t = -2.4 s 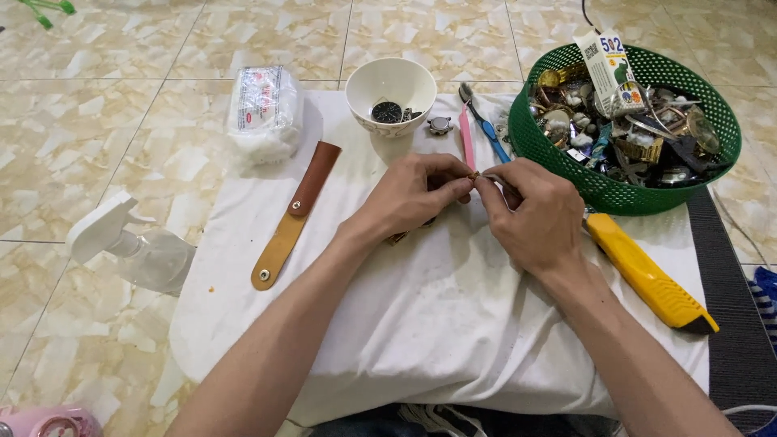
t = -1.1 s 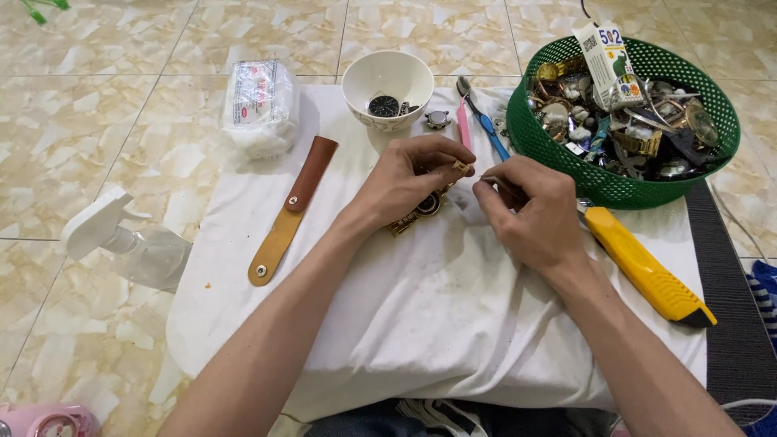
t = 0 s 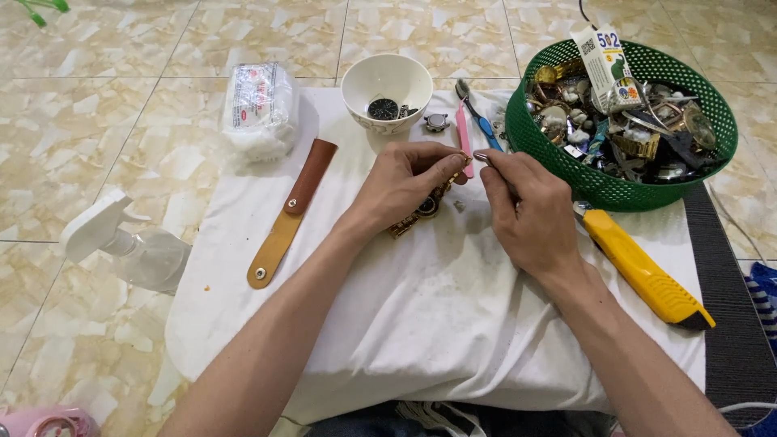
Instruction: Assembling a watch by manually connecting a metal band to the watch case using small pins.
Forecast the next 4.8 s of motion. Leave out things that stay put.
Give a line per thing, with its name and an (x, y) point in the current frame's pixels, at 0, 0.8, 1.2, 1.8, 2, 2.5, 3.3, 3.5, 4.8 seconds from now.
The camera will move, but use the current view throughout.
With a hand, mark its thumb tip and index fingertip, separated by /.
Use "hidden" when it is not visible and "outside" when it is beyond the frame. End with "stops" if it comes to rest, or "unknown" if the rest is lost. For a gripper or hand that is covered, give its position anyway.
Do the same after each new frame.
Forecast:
gold watch with metal link band: (429, 203) (428, 202) (436, 190) (439, 173) (438, 173) (441, 177) (456, 169) (448, 170) (448, 174)
metal tweezers: (492, 164) (485, 166) (482, 167) (477, 173) (475, 173) (492, 178) (537, 158) (530, 161) (495, 172)
left hand: (461, 161)/(469, 158) (455, 161)/(466, 158) (463, 177)/(459, 167) (454, 176)/(452, 170) (454, 176)/(451, 172) (459, 182)/(461, 172) (465, 188)/(460, 179) (457, 179)/(458, 167) (466, 174)/(469, 168)
right hand: (487, 163)/(479, 152) (487, 166)/(481, 160) (486, 168)/(479, 160) (478, 174)/(474, 167) (478, 174)/(473, 168) (476, 172)/(477, 161) (517, 149)/(516, 153) (507, 153)/(507, 154) (484, 175)/(476, 161)

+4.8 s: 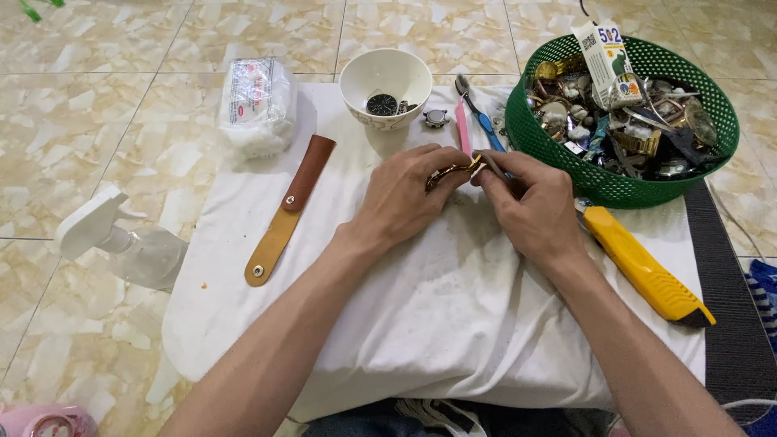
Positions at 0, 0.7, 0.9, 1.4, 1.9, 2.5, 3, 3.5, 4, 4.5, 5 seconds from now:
metal tweezers: (497, 170) (496, 167) (498, 161) (492, 162) (483, 164) (480, 167) (480, 163) (482, 165) (487, 174) (491, 172) (496, 179)
left hand: (468, 172)/(471, 166) (465, 169)/(464, 165) (464, 173)/(464, 166) (455, 165)/(452, 163) (454, 167)/(451, 166) (456, 169)/(451, 171) (456, 168)/(452, 168) (457, 166)/(458, 163) (460, 165)/(460, 164) (465, 166)/(466, 152) (465, 177)/(465, 166)

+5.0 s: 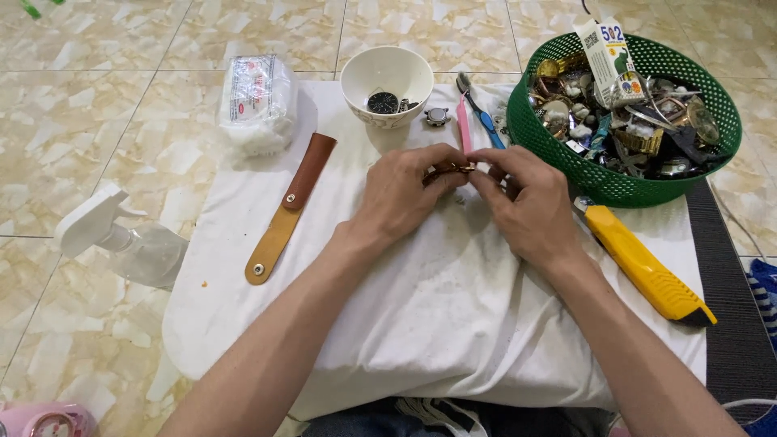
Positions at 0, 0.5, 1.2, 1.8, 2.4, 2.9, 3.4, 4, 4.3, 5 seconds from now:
gold watch with metal link band: (447, 171) (450, 172) (452, 167) (452, 167) (452, 168) (440, 171) (447, 172) (458, 161) (457, 159) (433, 138)
metal tweezers: (497, 178) (508, 170) (493, 174) (508, 168) (498, 172) (492, 176) (495, 171) (507, 167) (505, 167) (508, 184)
left hand: (466, 176)/(466, 165) (469, 176)/(475, 169) (464, 175)/(454, 156) (472, 178)/(452, 162) (471, 174)/(468, 159) (474, 181)/(468, 170) (468, 185)/(472, 153) (477, 171)/(468, 142) (476, 169)/(478, 147) (446, 143)/(452, 123)
right hand: (472, 171)/(471, 157) (489, 164)/(483, 150) (476, 175)/(471, 161) (494, 159)/(480, 162) (479, 174)/(473, 160) (474, 186)/(470, 164) (477, 177)/(477, 155) (484, 167)/(481, 154) (482, 165)/(476, 174) (490, 175)/(501, 174)

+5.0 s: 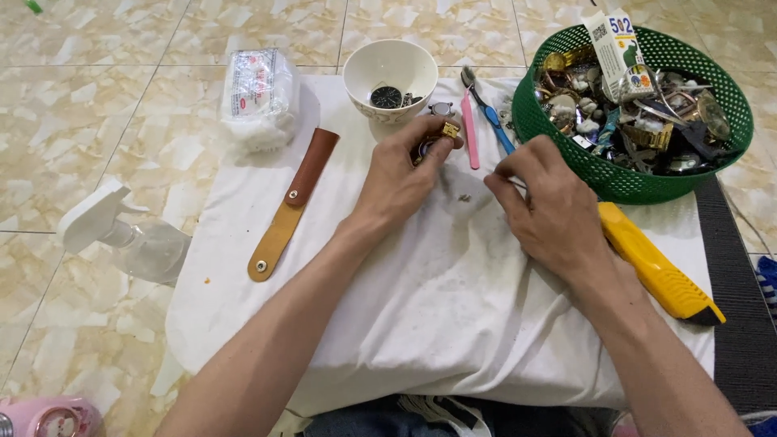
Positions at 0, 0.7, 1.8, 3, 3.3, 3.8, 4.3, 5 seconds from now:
gold watch with metal link band: (437, 137) (441, 141) (446, 149) (450, 155) (447, 155) (447, 152) (443, 153) (438, 157)
metal tweezers: (512, 183) (484, 199) (486, 149) stops
small metal clasp piece: (465, 198) (464, 198) (470, 139) (469, 142) (469, 146) (470, 139) (470, 142) (468, 145)
left hand: (450, 142)/(457, 122) (458, 141)/(464, 125) (468, 148)/(473, 139) (477, 164)/(474, 144) (476, 157)/(471, 148) (472, 151)/(474, 132) (469, 147)/(471, 136) (466, 146)/(475, 137)
right hand: (495, 174)/(506, 174) (490, 195)/(496, 197) (490, 152)/(493, 160) (489, 150)/(488, 159) (490, 152)/(487, 162) (493, 153)/(491, 163) stops

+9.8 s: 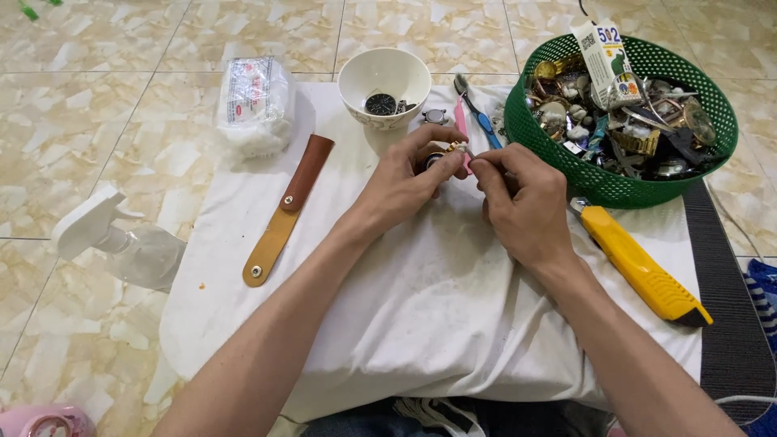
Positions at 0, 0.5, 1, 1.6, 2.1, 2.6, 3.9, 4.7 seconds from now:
left hand: (461, 152)/(466, 138) (456, 144)/(465, 135) (456, 146)/(464, 138) (465, 155)/(462, 149) stops

